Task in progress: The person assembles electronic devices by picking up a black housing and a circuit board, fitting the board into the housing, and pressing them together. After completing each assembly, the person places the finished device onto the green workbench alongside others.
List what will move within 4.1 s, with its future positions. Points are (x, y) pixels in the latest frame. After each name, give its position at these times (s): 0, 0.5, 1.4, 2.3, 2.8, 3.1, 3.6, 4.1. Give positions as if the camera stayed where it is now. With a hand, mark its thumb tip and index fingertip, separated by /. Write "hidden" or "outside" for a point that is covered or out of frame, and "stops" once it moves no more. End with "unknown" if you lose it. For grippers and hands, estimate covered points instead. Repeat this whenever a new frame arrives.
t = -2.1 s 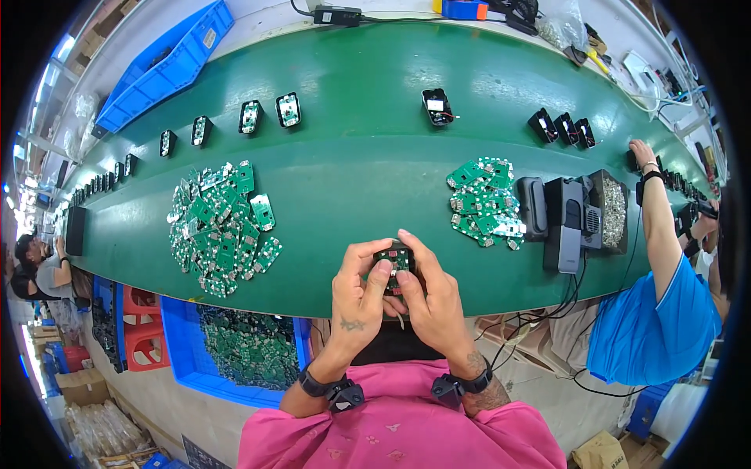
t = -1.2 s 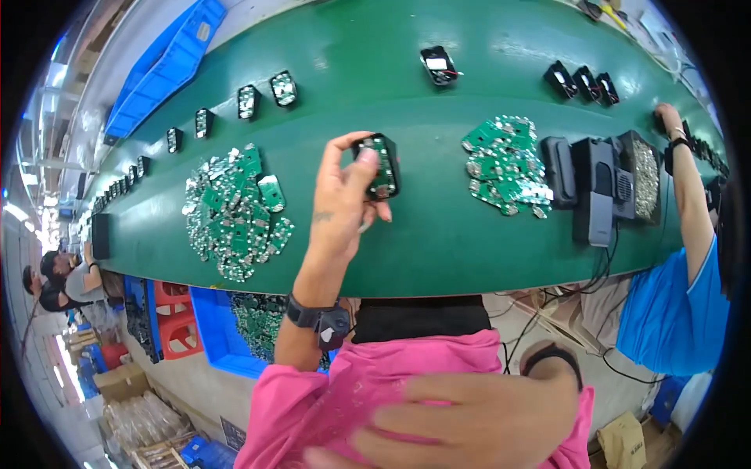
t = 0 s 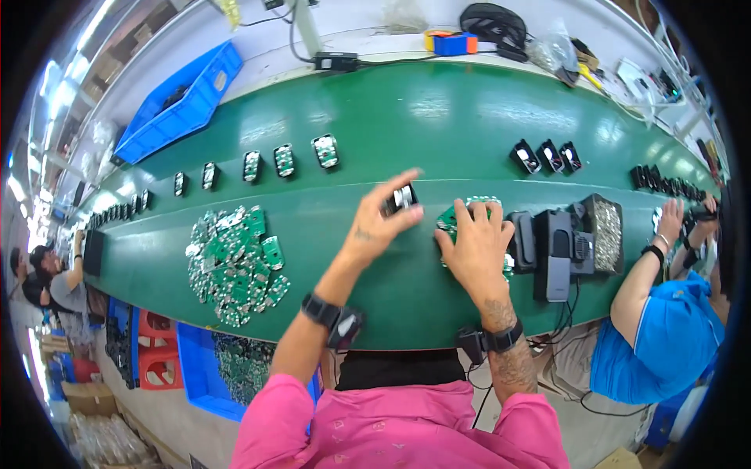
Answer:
black plastic housing: (399, 199) (372, 269) (369, 276) (396, 292) (401, 297) (404, 302) (394, 282) (397, 286)
green circuit board: hidden (453, 214) (420, 314) (403, 302) (401, 295) (398, 297) (404, 292) (403, 298)
left hand: (416, 209)/(411, 174) (387, 271)/(399, 265) (394, 289)/(403, 270) (409, 316)/(396, 258) (402, 304)/(403, 273) (409, 305)/(407, 273) (394, 299)/(384, 261) (393, 304)/(391, 267)
right hand: (449, 227)/(462, 210) (461, 222)/(459, 226) (435, 301)/(427, 297) (419, 303)/(416, 292) (414, 302)/(411, 288) (410, 302)/(407, 291) (411, 303)/(415, 301) (410, 308)/(415, 309)

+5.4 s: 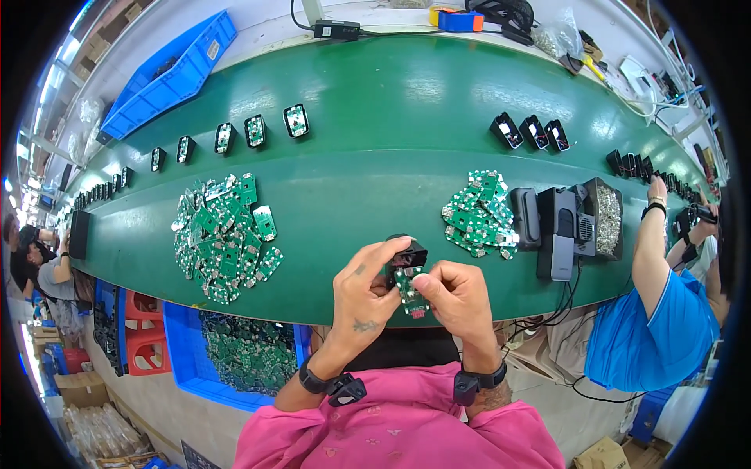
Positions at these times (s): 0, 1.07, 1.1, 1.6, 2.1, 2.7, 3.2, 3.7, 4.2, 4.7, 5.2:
black plastic housing: (406, 260) (407, 256) (407, 256) (398, 265) (404, 261) (319, 111) (285, 118) stops
green circuit board: (412, 291) (406, 262) (406, 262) (398, 265) (402, 262) (319, 111) (285, 118) stops
black plastic housing: (506, 130) (506, 130) (506, 130) (506, 130) (506, 130) (506, 130) (485, 120) (367, 242) (343, 225) (351, 233) (355, 234)
green circuit board: hidden hidden hidden hidden hidden hidden hidden hidden hidden (511, 207) (381, 252)
left hand: (402, 278)/(406, 238) (393, 274)/(399, 234) (393, 271)/(398, 235) (387, 257)/(392, 239) (390, 258)/(392, 238) (356, 233)/(361, 239) (369, 238)/(356, 232) (396, 262)/(365, 216) (372, 248)/(378, 234) (384, 249)/(389, 233) (378, 257)/(391, 233)
right hand: (415, 278)/(421, 297) (411, 275)/(416, 288) (409, 275)/(416, 288) (406, 265)/(411, 230) (406, 263)/(410, 235) (341, 117)/(346, 104) (479, 134)/(498, 117) (371, 262)/(388, 218) (496, 208)/(493, 181) (529, 207)/(526, 213) (404, 247)/(401, 254)

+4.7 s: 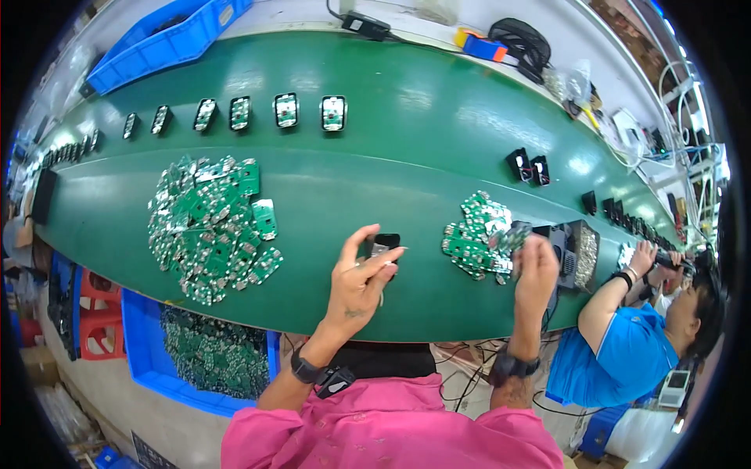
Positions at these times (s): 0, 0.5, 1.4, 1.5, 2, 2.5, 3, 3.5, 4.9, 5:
green circuit board: (512, 238) (386, 267) (373, 259) (379, 258) (379, 255) (381, 262) (380, 262) (380, 261) (374, 261) (383, 260)
left hand: (391, 265)/(398, 249) (380, 271)/(400, 249) (380, 267)/(372, 222) (378, 267)/(371, 223) (377, 265)/(364, 221) (378, 267)/(374, 227) (378, 271)/(371, 232) (375, 269)/(364, 231) (382, 274)/(377, 233) (381, 275)/(378, 237)
right hand: (528, 240)/(523, 245) (411, 265)/(405, 270) (390, 266)/(386, 251) (378, 271)/(371, 256) (400, 260)/(399, 260) (394, 272)/(397, 275) (392, 271)/(395, 275) (387, 267)/(385, 281) (389, 263)/(389, 269) (394, 261)/(393, 270)

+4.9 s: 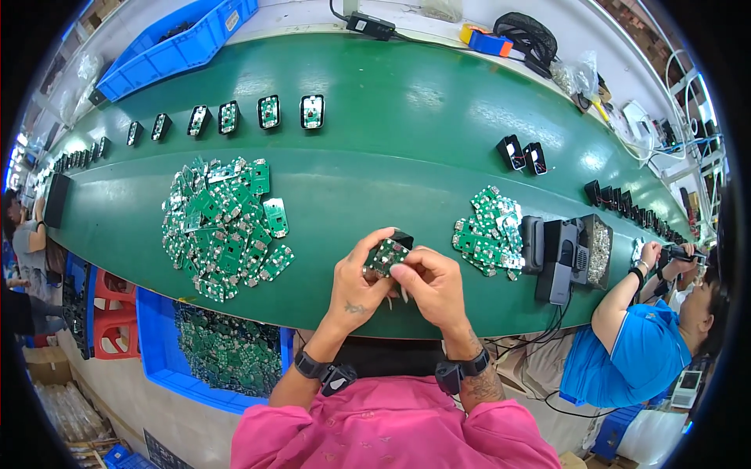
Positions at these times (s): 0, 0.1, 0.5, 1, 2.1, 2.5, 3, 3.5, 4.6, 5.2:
black plastic housing: (395, 246) (390, 248) (391, 249) (389, 251) (399, 253) (393, 252) (393, 257) (390, 264) (397, 246) (339, 127)
green circuit board: (386, 257) (395, 256) (392, 275) (391, 263) (399, 258) (393, 256) (393, 257) (390, 264) hidden (339, 127)
left hand: (394, 270)/(389, 229) (393, 271)/(390, 233) (385, 264)/(384, 231) (379, 260)/(378, 225) (385, 255)/(385, 227) (379, 247)/(380, 226) (379, 249)/(382, 231) (375, 250)/(378, 237) (365, 261)/(367, 230) (380, 248)/(382, 241)
right hand: (401, 259)/(401, 265) (406, 257)/(405, 266) (397, 274)/(403, 282) (397, 262)/(401, 270) (401, 255)/(407, 261) (399, 253)/(410, 263) (398, 254)/(400, 227) (392, 258)/(386, 228) (418, 239)/(391, 235) (358, 119)/(359, 113)

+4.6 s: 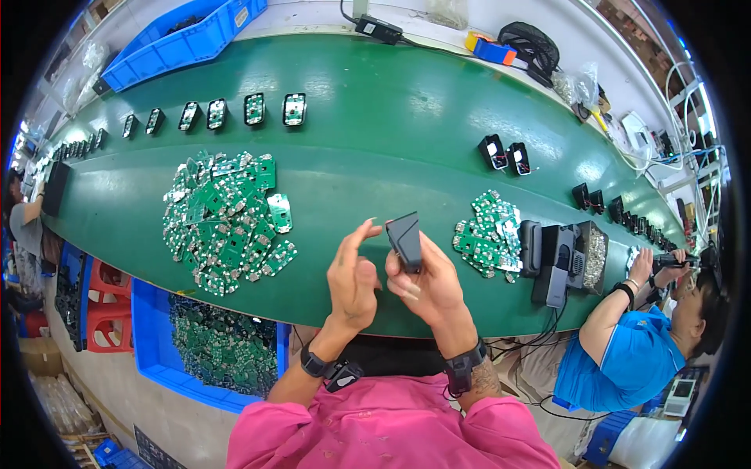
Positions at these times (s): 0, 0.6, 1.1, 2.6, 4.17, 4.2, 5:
black plastic housing: (405, 240) (341, 123) (348, 111) stops
green circuit board: hidden (341, 123) (348, 110) stops
black plastic housing: (493, 152) (493, 152) hidden (398, 258) (401, 245) (402, 245) (393, 236)
green circuit board: hidden hidden hidden (423, 280) (400, 256) (401, 256) (396, 250)
left hand: (368, 257)/(370, 227) (382, 246)/(383, 239) (379, 244)/(381, 237) (401, 276)/(412, 268) (402, 265)/(396, 224) (402, 264)/(395, 223) (392, 259)/(385, 217)
right hand: (420, 238)/(393, 233) (363, 119)/(364, 113) (462, 140)/(479, 121) (432, 272)/(425, 272) (414, 262)/(418, 259) (416, 262)/(419, 259) (412, 256)/(416, 256)

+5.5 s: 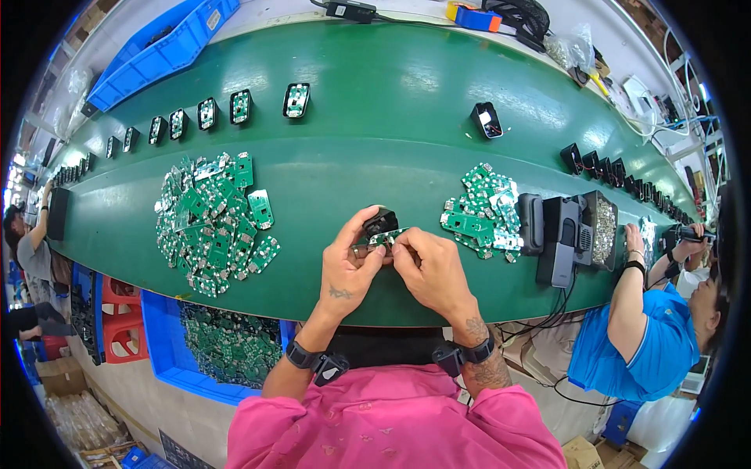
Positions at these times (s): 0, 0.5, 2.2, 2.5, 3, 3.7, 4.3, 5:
green circuit board: (385, 238) (389, 245) (391, 239) (403, 234) (384, 252) (380, 238) (376, 236) (392, 230)
left hand: (383, 247)/(374, 206) (385, 253)/(379, 210) (389, 258)/(369, 207) (389, 256)/(372, 208) (373, 248)/(371, 206) (371, 235)/(364, 212) (366, 228)/(361, 213) (369, 234)/(353, 200)
right hand: (398, 245)/(403, 246) (405, 251)/(408, 252) (403, 242)/(404, 240) (410, 238)/(409, 252) (390, 257)/(400, 262) (388, 240)/(400, 248) (383, 240)/(396, 249) (397, 237)/(403, 251)

